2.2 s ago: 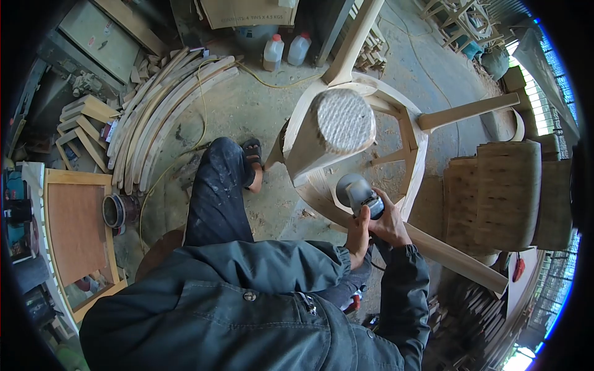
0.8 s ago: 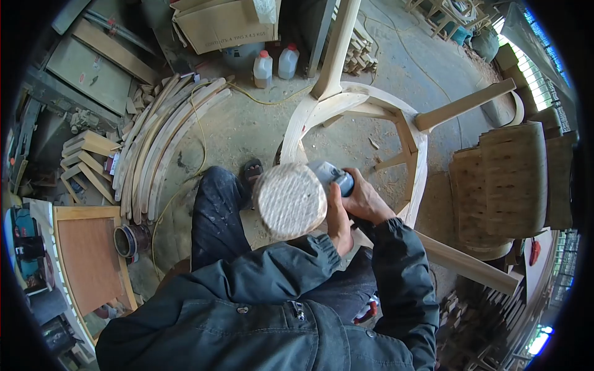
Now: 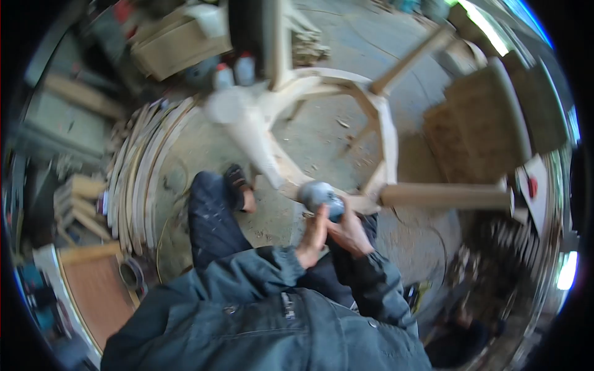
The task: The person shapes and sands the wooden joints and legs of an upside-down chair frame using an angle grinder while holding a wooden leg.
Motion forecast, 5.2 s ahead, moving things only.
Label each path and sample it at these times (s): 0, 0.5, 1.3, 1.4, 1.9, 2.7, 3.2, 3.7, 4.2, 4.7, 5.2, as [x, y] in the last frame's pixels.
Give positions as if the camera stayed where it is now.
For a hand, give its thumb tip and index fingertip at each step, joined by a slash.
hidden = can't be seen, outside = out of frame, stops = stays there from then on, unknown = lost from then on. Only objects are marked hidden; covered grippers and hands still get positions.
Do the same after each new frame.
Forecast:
angle grinder: [325, 201] [365, 218] [366, 212] [337, 204] [365, 213] [385, 225] [384, 220] [375, 219] [367, 211] [364, 226] [404, 282]
left hand: [323, 204]/[332, 208] [365, 216]/[367, 225] [365, 210]/[363, 221] [332, 202]/[336, 209] [364, 211]/[360, 222] [385, 218]/[381, 226] [389, 213]/[383, 220] [373, 215]/[368, 226] [367, 210]/[363, 220] [351, 235]/[344, 229] [293, 151]/[278, 148]
right hand: [318, 217]/[336, 196] [359, 226]/[376, 219] [359, 218]/[374, 214] [328, 215]/[347, 206] [360, 219]/[374, 217] [380, 227]/[391, 229] [379, 222]/[388, 225] [373, 225]/[385, 224] [363, 219]/[378, 212] [354, 235]/[370, 226] [409, 280]/[410, 275]

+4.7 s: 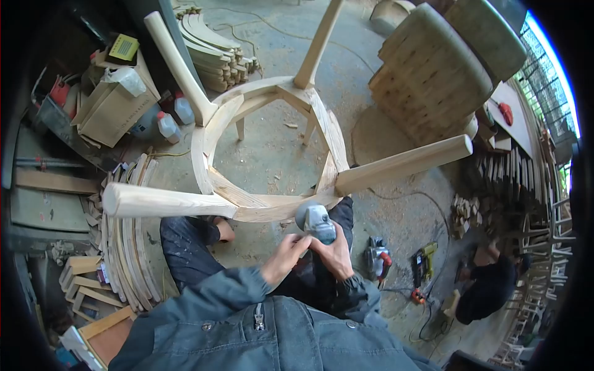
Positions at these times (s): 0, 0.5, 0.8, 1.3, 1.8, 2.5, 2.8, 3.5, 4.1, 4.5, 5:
angle grinder: [319, 225] [378, 268] [379, 281] [384, 283] [388, 298] [340, 271] [293, 247] [242, 209] [256, 217] [253, 215] [240, 207]
round wooden chair frame: [269, 148] [271, 147] [262, 137] [262, 140] [269, 160] [270, 158] [262, 157] stops
left hand: [305, 240]/[302, 234] [207, 186]/[195, 188] [175, 163]/[167, 162] [339, 196]/[312, 132] [319, 283]/[320, 269] [203, 238]/[188, 225] [194, 234]/[182, 229] [194, 232]/[173, 227] stops
right hand: [309, 238]/[328, 222] [381, 266]/[384, 258] [387, 278]/[388, 268] [393, 283]/[388, 272] [405, 299]/[389, 286] [334, 292]/[346, 254] [285, 269]/[304, 233] [241, 229]/[250, 198] [254, 237]/[267, 206] [250, 234]/[265, 204] [242, 227]/[248, 194]

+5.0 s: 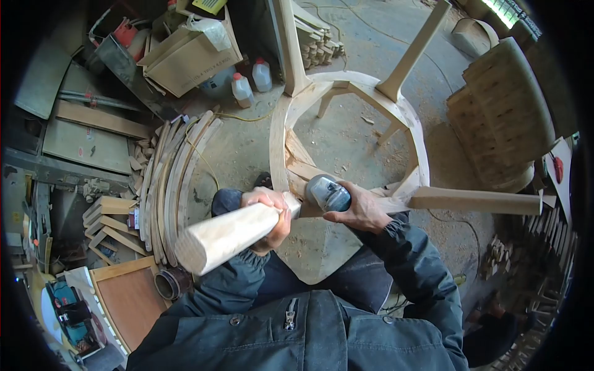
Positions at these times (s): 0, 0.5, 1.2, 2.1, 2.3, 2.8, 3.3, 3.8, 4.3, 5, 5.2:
angle grinder: [329, 195] [309, 179] [317, 188] [323, 184] [311, 182] [314, 184] [318, 182] [316, 185] [309, 179] [302, 172] [318, 178]
round wooden chair frame: [349, 145] [344, 128] [345, 132] [344, 130] [347, 130] [342, 132] [337, 133] [341, 131] [343, 127] [337, 127] [336, 131]
right hand: [329, 217]/[338, 183] [309, 201]/[317, 170] [320, 212]/[324, 178] [323, 208]/[329, 175] [311, 205]/[316, 171] [316, 206]/[322, 174] [316, 203]/[325, 170] [315, 207]/[325, 174] [312, 201]/[317, 169] [301, 192]/[311, 163] [314, 199]/[326, 169]

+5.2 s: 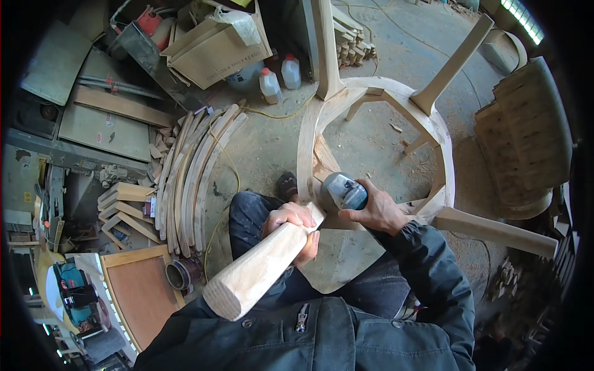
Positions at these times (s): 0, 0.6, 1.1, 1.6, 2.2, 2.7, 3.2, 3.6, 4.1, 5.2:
angle grinder: [346, 193] [363, 216] [357, 222] [338, 197] [389, 224] [385, 209] [374, 195] [403, 221] [412, 206] [364, 235]
round wooden chair frame: [375, 151] [382, 159] [383, 169] [379, 163] [374, 156] [363, 141] [362, 131] [380, 140] [399, 145] [366, 157]
right hand: [341, 215]/[355, 183] [359, 239]/[372, 209] [354, 244]/[367, 214] [334, 221]/[350, 190] [385, 228]/[396, 213] [383, 174]/[371, 200] [355, 171]/[353, 189] [393, 207]/[390, 199] [419, 205]/[408, 188] [357, 255]/[380, 226]

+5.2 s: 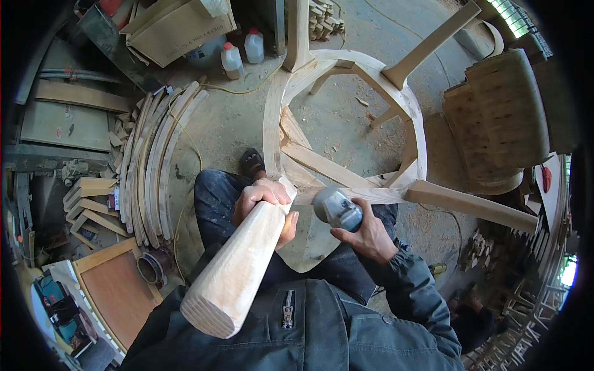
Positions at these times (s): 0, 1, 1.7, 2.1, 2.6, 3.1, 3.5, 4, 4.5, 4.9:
angle grinder: [340, 211] [334, 203] [315, 176] [334, 178] [278, 145] [299, 147] [306, 148] [299, 149] [293, 144] [296, 125]
round wooden chair frame: [344, 128] [346, 128] [352, 124] [351, 121] [339, 107] [340, 108] [340, 108] [335, 107] [337, 108] [343, 111]
right hand: [334, 232]/[355, 201] [331, 226]/[350, 192] [315, 201]/[328, 165] [333, 202]/[345, 165] [286, 165]/[288, 133] [305, 170]/[307, 133] [311, 173]/[313, 136] [305, 171]/[307, 136] [300, 168]/[302, 133] [297, 147]/[307, 117]

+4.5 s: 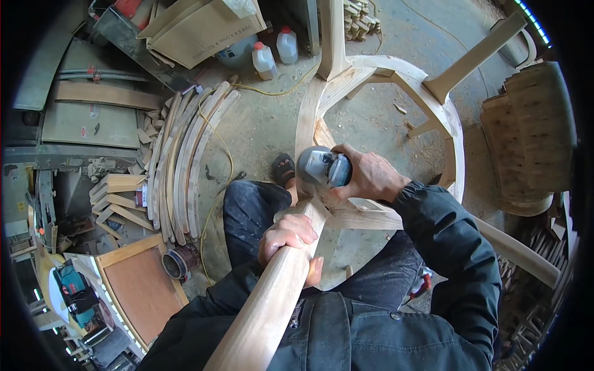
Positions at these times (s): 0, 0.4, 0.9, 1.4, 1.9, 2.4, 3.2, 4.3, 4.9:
angle grinder: [327, 168] [331, 146] [311, 169] [325, 172] [333, 180] [348, 203] [345, 258] [355, 211] [365, 215]
round wooden chair frame: [379, 141] [386, 146] [383, 136] [382, 138] [390, 144] [394, 169] [380, 196] [401, 207] [404, 202]
left hand: [320, 258]/[296, 242] [323, 258]/[300, 245] [324, 264]/[297, 244] [323, 262]/[298, 244] [323, 260]/[300, 244] [322, 255]/[300, 243] [320, 238]/[307, 230] [326, 250]/[305, 243] [322, 247]/[304, 240]
right hand: [333, 196]/[337, 155] [332, 172]/[343, 136] [321, 190]/[320, 154] [336, 196]/[330, 159] [343, 206]/[338, 166] [347, 229]/[362, 188] [332, 281]/[362, 248] [349, 233]/[377, 198] [360, 242]/[384, 205]

